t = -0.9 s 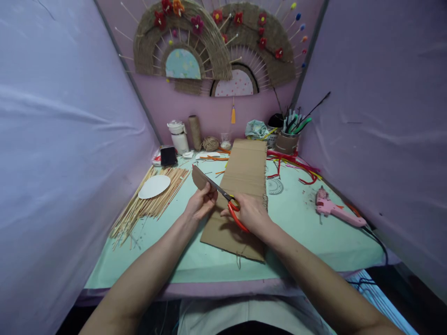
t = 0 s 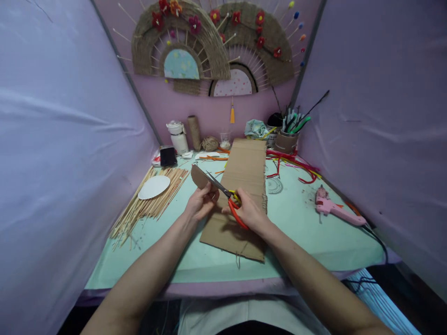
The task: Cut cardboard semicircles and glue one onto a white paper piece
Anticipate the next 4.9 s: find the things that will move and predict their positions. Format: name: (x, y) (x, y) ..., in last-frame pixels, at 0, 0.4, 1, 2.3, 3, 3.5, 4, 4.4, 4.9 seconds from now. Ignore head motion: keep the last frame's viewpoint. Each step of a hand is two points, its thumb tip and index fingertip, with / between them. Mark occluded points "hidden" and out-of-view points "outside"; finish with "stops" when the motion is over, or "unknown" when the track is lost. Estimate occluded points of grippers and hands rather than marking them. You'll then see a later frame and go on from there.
red and yellow scissors: (230, 196) (275, 176) (286, 185) stops
small cardboard semicircle: (200, 178) (207, 183) (224, 222) (224, 223) (221, 214) (195, 193) (221, 212) (231, 223) (231, 223)
long cardboard sheet: (243, 187) (243, 187) (243, 187) (240, 191) (241, 189) (212, 182) (241, 188) (244, 192) (244, 191)
red and white pen: hidden hidden hidden hidden hidden (260, 179) (270, 181) (280, 182) (262, 217)
left hand: (214, 182)/(210, 180) (214, 192)/(211, 188) (216, 228)/(220, 219) (222, 212)/(221, 188) (221, 200)/(217, 173) (200, 180)/(201, 166) (220, 197)/(219, 176) (231, 210)/(228, 184) (228, 222)/(231, 199)
right hand: (225, 206)/(235, 202) (269, 184)/(276, 184) (287, 191)/(296, 185) (260, 172)/(263, 169) (265, 163)/(258, 163) (236, 195)/(236, 194) unknown

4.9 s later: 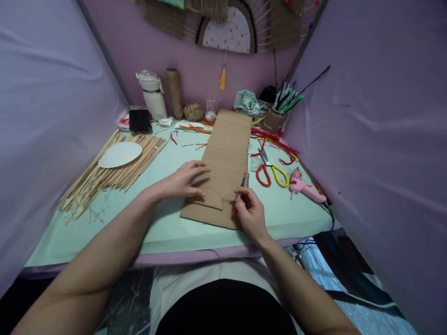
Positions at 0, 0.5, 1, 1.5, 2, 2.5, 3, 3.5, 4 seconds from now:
small cardboard semicircle: (208, 198) (206, 189) (206, 193) (203, 185) (204, 211) stops
red and white pen: (240, 193) (246, 196) (249, 193) (248, 195) (245, 196) (241, 199) (219, 214) stops
left hand: (205, 197)/(210, 174) (202, 198)/(209, 179) (202, 200)/(208, 183) (198, 191)/(201, 175) (196, 214)/(206, 200) (197, 215)/(207, 199) (201, 217)/(209, 199) (210, 233)/(213, 214) (212, 232)/(213, 215)
right hand: (237, 198)/(233, 193) (245, 194)/(244, 190) (246, 193)/(247, 190) (247, 193)/(248, 190) (245, 194)/(246, 190) (233, 204)/(239, 200) (212, 223)/(211, 215) stops

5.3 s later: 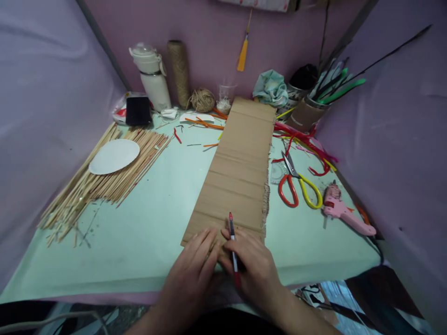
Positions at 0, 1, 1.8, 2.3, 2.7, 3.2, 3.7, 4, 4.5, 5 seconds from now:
red and white pen: (233, 249) (200, 226) (175, 218) (172, 215) (182, 211) (198, 204) (218, 207) (230, 209) (252, 241) (255, 289)
left hand: (223, 270)/(222, 243) (236, 286)/(225, 242) (236, 285)/(223, 242) (236, 285)/(223, 242) (236, 283)/(223, 245) (233, 278)/(222, 244) (232, 277)/(222, 244) (231, 276)/(221, 242) stops
right hand: (225, 254)/(222, 249) (187, 219)/(189, 229) (163, 214)/(173, 230) (161, 214)/(172, 229) (172, 206)/(180, 222) (189, 198)/(197, 217) (211, 199)/(212, 216) (224, 203)/(222, 218) (246, 239)/(238, 239) (244, 279)/(240, 280)

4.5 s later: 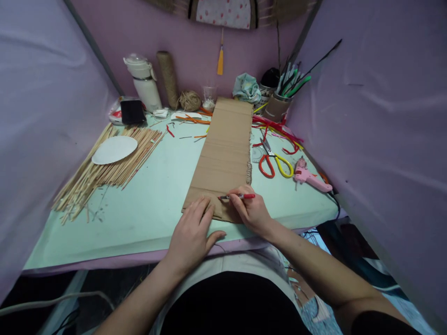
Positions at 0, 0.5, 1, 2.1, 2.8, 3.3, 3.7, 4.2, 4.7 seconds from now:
small cardboard semicircle: (212, 206) (215, 207) (215, 207) (207, 208) (203, 207) (200, 207) (194, 206) stops
red and white pen: (237, 196) (240, 226) (240, 234) (230, 216) (230, 217) (223, 238) (204, 229) (201, 228) (200, 229)
left hand: (223, 230)/(215, 206) (223, 229)/(215, 207) (223, 228)/(217, 207) (203, 200)/(206, 204) (203, 211)/(199, 205) (203, 211)/(201, 205) (204, 209)/(200, 205) (202, 211)/(200, 205) (201, 211)/(202, 205)
right hand: (231, 194)/(227, 199) (232, 221)/(229, 223) (232, 229)/(229, 232) (220, 220)/(216, 212) (221, 220)/(214, 212) (213, 237)/(205, 232) (198, 226)/(188, 224) (193, 225)/(186, 223) (192, 225)/(184, 222)

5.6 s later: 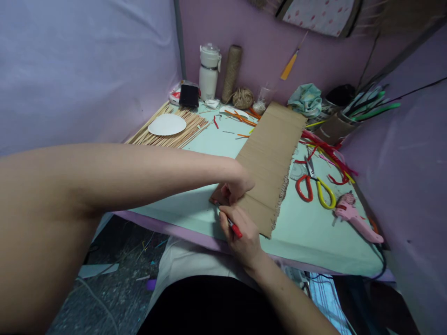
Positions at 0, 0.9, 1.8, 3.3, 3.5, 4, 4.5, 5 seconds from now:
small cardboard semicircle: (220, 196) (234, 205) (234, 202) (237, 205) stops
red and white pen: (229, 221) (267, 247) (244, 229) (265, 242) (265, 242) (276, 247) (275, 235) (269, 247)
right hand: (223, 215)/(216, 211) (258, 238)/(252, 238) (236, 226)/(231, 218) (256, 237)/(249, 231) (256, 237)/(251, 232) (268, 240)/(260, 238) (269, 229)/(261, 225) (262, 239)/(254, 236)

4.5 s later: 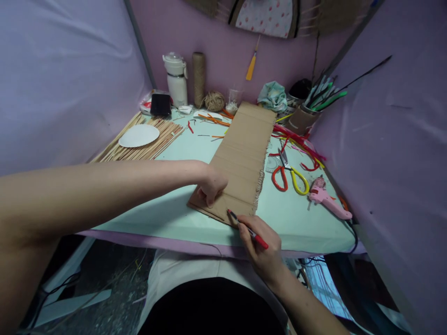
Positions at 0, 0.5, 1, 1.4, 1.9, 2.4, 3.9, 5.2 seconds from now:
small cardboard semicircle: (212, 207) (212, 208) (212, 207) (220, 207) (188, 182) (178, 174) (158, 165) hidden
long cardboard sheet: (240, 162) (240, 162) (240, 162) (240, 162) (240, 162) (240, 162) (230, 168) (210, 116)
red and white pen: (249, 230) (244, 243) (255, 219) (252, 219) (258, 229) (251, 227) (292, 206) (250, 139)
left hand: (207, 206)/(207, 201) (207, 206)/(206, 201) (209, 205)/(206, 202) (211, 212)/(221, 200) (191, 190)/(194, 175) (181, 182)/(183, 164) (202, 172)/(204, 155) (176, 133)/(172, 113)
right hand: (243, 226)/(235, 222) (236, 237)/(229, 235) (249, 223)/(243, 208) (245, 219)/(239, 208) (245, 226)/(241, 220) (241, 224)/(235, 221) (288, 199)/(280, 192) (284, 180)/(290, 172)

